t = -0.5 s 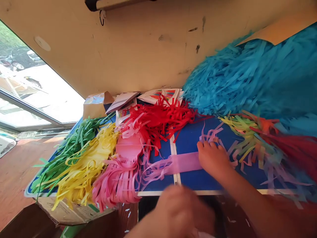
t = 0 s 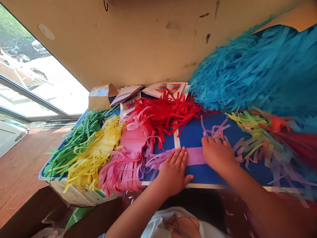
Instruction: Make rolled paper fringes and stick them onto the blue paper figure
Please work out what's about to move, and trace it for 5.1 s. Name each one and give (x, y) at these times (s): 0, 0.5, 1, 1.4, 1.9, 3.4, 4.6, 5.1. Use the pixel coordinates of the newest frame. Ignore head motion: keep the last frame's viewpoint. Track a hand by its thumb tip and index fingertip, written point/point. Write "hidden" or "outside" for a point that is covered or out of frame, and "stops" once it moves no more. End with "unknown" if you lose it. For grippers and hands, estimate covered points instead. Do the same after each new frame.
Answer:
pink fringed paper strip: (194, 156) (193, 156) (196, 158) (194, 157) (193, 157) (196, 166) (199, 167) (197, 165)
left hand: (194, 177)/(188, 154) (190, 178)/(188, 154) (193, 179)/(187, 154) (189, 171)/(187, 154) (188, 168)/(187, 155) (192, 177)/(189, 174) (183, 167)/(182, 169) (180, 165)/(180, 166)
right hand: (208, 145)/(204, 142) (180, 171)/(182, 149) (202, 166)/(203, 149) (207, 170)/(199, 166) (204, 166)/(200, 167) (216, 173)/(203, 169) (215, 160)/(218, 170) (212, 158)/(218, 165)

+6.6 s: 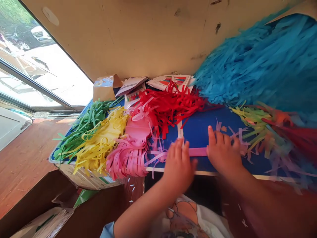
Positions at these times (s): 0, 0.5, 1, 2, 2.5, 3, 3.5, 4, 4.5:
pink fringed paper strip: (198, 152) (190, 153) (190, 152) (196, 152) (193, 153) (198, 154) (196, 155) (196, 153) (193, 155)
right hand: (211, 143)/(210, 127) (213, 143)/(208, 130) (211, 142)/(206, 130) (195, 167)/(203, 146) (204, 158)/(200, 154) (204, 159)/(201, 158) (214, 156)/(210, 157) (208, 153)/(208, 156) (203, 153)/(202, 155)

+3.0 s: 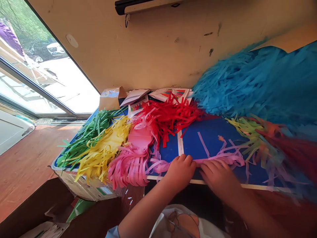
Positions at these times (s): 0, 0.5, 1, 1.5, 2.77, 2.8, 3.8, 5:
pink fringed paper strip: (198, 163) (196, 163) (196, 162) (193, 163) (192, 166) (192, 166) (197, 164) (196, 161)
left hand: (191, 168)/(192, 167) (182, 169)/(183, 168) (185, 166)/(185, 166) (188, 167)/(185, 165) (180, 164)/(177, 166) (180, 164)/(177, 166) (189, 165)/(186, 161) (182, 160)/(181, 160)
right hand: (204, 167)/(200, 167) (213, 164)/(209, 166) (207, 161)/(207, 165) (202, 161)/(201, 163) (206, 163)/(206, 168) (206, 163)/(206, 168) (210, 162)/(210, 166) (210, 157)/(211, 163)

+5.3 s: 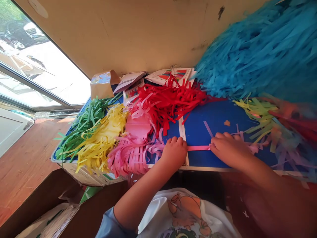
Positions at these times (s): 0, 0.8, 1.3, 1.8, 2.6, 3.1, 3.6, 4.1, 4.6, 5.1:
left hand: (184, 147)/(182, 147) (171, 144)/(170, 144) (170, 143)/(169, 144) (179, 142)/(179, 139) (192, 148)/(190, 147) (195, 147)/(192, 147) (187, 151)/(185, 149) (190, 137)/(191, 127) (193, 148)/(192, 146) (185, 151)/(186, 152)
right hand: (212, 143)/(215, 149) (217, 140)/(216, 140) (179, 166)/(182, 145) (199, 158)/(208, 139) (204, 146)/(200, 146) (205, 144)/(204, 146) (213, 144)/(212, 147) (211, 143)/(210, 146) (212, 143)/(211, 144) (216, 144)/(214, 145)

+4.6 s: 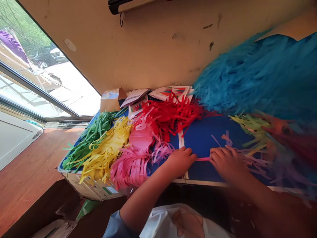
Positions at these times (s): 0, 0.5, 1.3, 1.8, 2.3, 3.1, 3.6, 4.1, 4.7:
pink fringed paper strip: (202, 159) (201, 161) (200, 162) (198, 162) (197, 161) (191, 161) (195, 161) (196, 163) (200, 162)
left hand: (192, 160)/(192, 159) (186, 163)/(186, 164) (189, 165)/(190, 165) (183, 164)/(181, 164) (180, 163)/(176, 162) (182, 163)/(177, 163) (191, 162)/(189, 162) (184, 165)/(182, 166) (180, 162)/(178, 164)
right hand: (211, 156)/(211, 157) (215, 157)/(213, 158) (209, 158)/(208, 161) (213, 155)/(213, 158) (216, 155)/(212, 150) (193, 171)/(188, 163) (199, 161)/(198, 163) (209, 160)/(210, 164) (219, 159)/(221, 164)

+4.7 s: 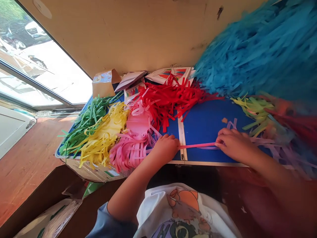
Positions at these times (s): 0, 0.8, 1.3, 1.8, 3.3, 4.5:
pink fringed paper strip: (198, 145) (200, 145) (203, 145) (206, 145) (189, 146) (215, 210)
left hand: (178, 146)/(177, 148) (191, 150)/(195, 145) (211, 147)/(209, 146) (204, 155)/(204, 146) (184, 158)/(182, 147) (217, 193)/(223, 193)
right hand: (217, 142)/(218, 146) (215, 141)/(223, 137) (217, 141)/(223, 140) (217, 141)/(223, 141) (203, 146)/(197, 143) (219, 202)/(211, 201)

